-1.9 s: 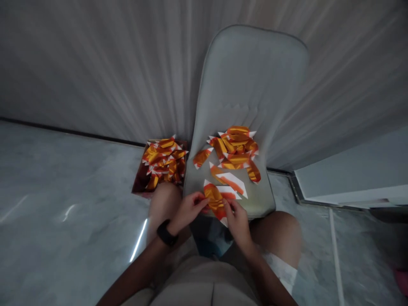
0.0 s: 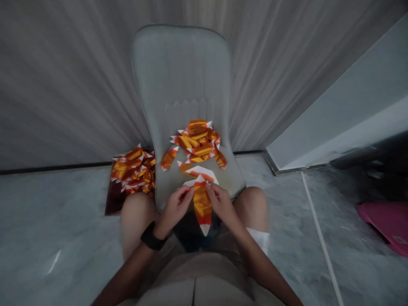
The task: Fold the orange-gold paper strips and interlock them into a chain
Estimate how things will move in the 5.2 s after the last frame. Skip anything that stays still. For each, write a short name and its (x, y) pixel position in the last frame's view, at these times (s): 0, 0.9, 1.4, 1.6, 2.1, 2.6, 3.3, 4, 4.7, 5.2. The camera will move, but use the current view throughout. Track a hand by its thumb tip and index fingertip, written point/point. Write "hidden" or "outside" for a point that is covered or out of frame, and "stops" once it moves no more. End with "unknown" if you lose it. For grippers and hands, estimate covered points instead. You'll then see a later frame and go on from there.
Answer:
orange-gold paper strip with white tips: (203, 207) (198, 193) (203, 190) (205, 190) (223, 183) (223, 180) (201, 196) (204, 196) (214, 178) (213, 177)
orange-gold paper strip with white tips: (202, 173) (202, 173) (202, 173) (202, 173) (202, 173) (202, 173) (195, 172) (186, 171) (227, 186) (201, 177)
left hand: (194, 190)/(196, 195) (192, 197)/(193, 201) (199, 201)/(199, 208) (201, 201)/(201, 208) (212, 198)/(210, 204) (188, 209)/(189, 213) (179, 215)/(183, 219) (206, 208)/(204, 196) (210, 188)/(214, 180) (202, 188)/(205, 182)
right hand: (208, 185)/(209, 197) (205, 195)/(208, 206) (209, 193)/(210, 203) (212, 193)/(214, 203) (230, 188)/(228, 196) (230, 180)/(231, 183) (197, 176)/(197, 171) (185, 174)/(178, 169) (233, 184)/(231, 182) (205, 190)/(204, 179)

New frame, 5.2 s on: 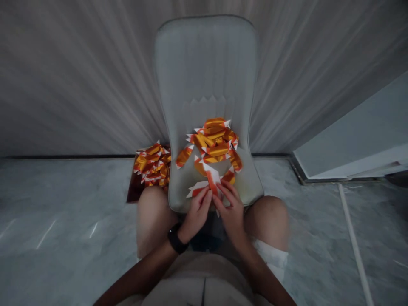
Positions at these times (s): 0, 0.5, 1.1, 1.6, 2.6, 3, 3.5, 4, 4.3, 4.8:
orange-gold paper strip with white tips: (213, 179) (208, 188) (189, 207) (190, 219) (198, 216) (204, 218) (202, 217) (203, 205) (206, 203) (205, 197)
left hand: (213, 192)/(217, 185) (210, 198)/(213, 192) (191, 210)/(200, 199) (188, 213)/(194, 213) (190, 199)/(193, 203) (196, 201)/(198, 204) (194, 193)/(196, 197) (195, 200)/(197, 203) (201, 211)/(201, 217) (198, 205)/(199, 210)
right hand: (216, 194)/(216, 182) (215, 205)/(214, 192) (197, 222)/(197, 206) (197, 214)/(194, 213) (206, 205)/(203, 214) (210, 199)/(206, 195) (208, 193)/(203, 196) (209, 205)/(207, 211) (212, 204)/(211, 213) (211, 206)/(210, 213)

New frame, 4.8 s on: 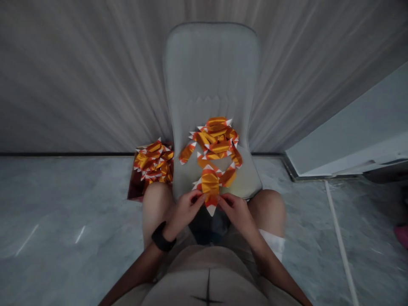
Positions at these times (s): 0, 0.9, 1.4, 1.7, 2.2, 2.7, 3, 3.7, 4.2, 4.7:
orange-gold paper strip with white tips: (210, 189) (210, 187) (212, 187) (214, 188) (212, 193) (210, 197) (222, 152) (214, 121) stops
orange-gold paper strip with white tips: (204, 162) (204, 162) (204, 162) (204, 162) (204, 162) (204, 162) (204, 162) (204, 162) (197, 169) (197, 168)
left hand: (205, 195)/(206, 200) (206, 198)/(205, 204) (210, 202)/(208, 210) (210, 200)/(208, 206) (206, 192)/(207, 195) (204, 190)/(205, 196) (195, 185)/(197, 194) (190, 190)/(192, 200) (187, 189)/(190, 197) (191, 193)/(193, 201)
right hand: (218, 195)/(216, 202) (220, 198)/(217, 204) (221, 198)/(219, 204) (220, 198)/(220, 207) (221, 192)/(219, 198) (218, 189)/(219, 200) (227, 148)/(229, 160) (209, 167)/(213, 163) (203, 166)/(203, 165) (197, 172)/(201, 165)

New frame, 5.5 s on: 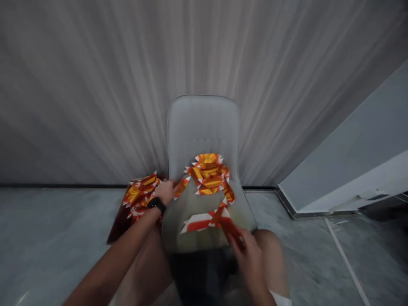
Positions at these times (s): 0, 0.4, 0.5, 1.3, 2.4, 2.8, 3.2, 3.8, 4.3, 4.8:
orange-gold paper strip with white tips: (229, 228) (271, 260) (265, 257) (251, 249) (199, 227) (198, 230) (197, 232) (195, 235) (196, 243) (207, 250)
folded orange-gold paper piece: (182, 185) (181, 188) (182, 185) (195, 170) hidden hidden hidden hidden hidden hidden
left hand: (181, 185)/(177, 183) (182, 186)/(179, 186) (181, 181)/(178, 183) (199, 177)/(200, 174) (203, 239)/(202, 224) (200, 242)/(201, 227) (200, 244)/(200, 227) (201, 244)/(202, 232) (196, 245)/(197, 241) (198, 242)/(196, 252)
right hand: (232, 235)/(231, 228) (269, 265)/(270, 261) (265, 262)/(265, 259) (253, 251)/(251, 249) (205, 243)/(201, 232) (203, 246)/(200, 234) (202, 248)/(200, 236) (203, 248)/(199, 236) (204, 248)/(201, 237) (212, 239)/(208, 250)

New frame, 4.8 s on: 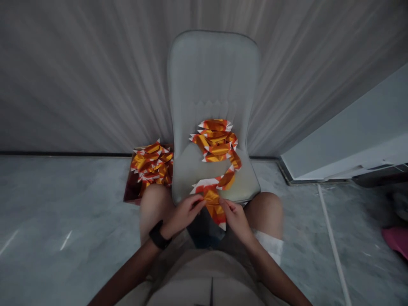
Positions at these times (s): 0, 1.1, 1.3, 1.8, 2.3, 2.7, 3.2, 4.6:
orange-gold paper strip with white tips: (215, 207) (223, 197) (223, 194) (222, 192) (221, 191) (221, 191) (220, 195) (219, 205)
left hand: (206, 200)/(204, 208) (217, 198)/(215, 203) (222, 205)/(218, 208) (217, 198)/(213, 205) (215, 197)/(212, 203) (214, 198)/(212, 203) (215, 192)/(215, 193) (215, 191)/(214, 194)
right hand: (220, 199)/(215, 207) (229, 197)/(224, 203) (228, 199)/(224, 202) (231, 195)/(225, 199) (227, 200)/(223, 205) (229, 200)/(224, 206) (227, 203)/(222, 207) (230, 193)/(224, 193)

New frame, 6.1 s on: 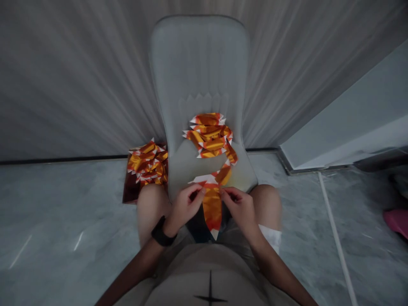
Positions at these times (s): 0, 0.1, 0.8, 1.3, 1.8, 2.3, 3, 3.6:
orange-gold paper strip with white tips: (212, 207) (212, 208) (213, 209) (214, 208) (214, 207) (213, 201) (206, 198) (221, 140)
left hand: (205, 188)/(206, 195) (206, 189)/(206, 195) (206, 187)/(207, 193) (208, 192)/(206, 198) (205, 194)/(205, 201) (206, 191)/(206, 197) (200, 188)/(201, 195) (186, 181)/(189, 188)
right hand: (221, 189)/(217, 189) (220, 189)/(216, 188) (220, 188)/(215, 189) (222, 185)/(217, 189) (221, 184)/(216, 189) (218, 183)/(215, 189) (209, 193)/(209, 202) (227, 132)/(227, 136)

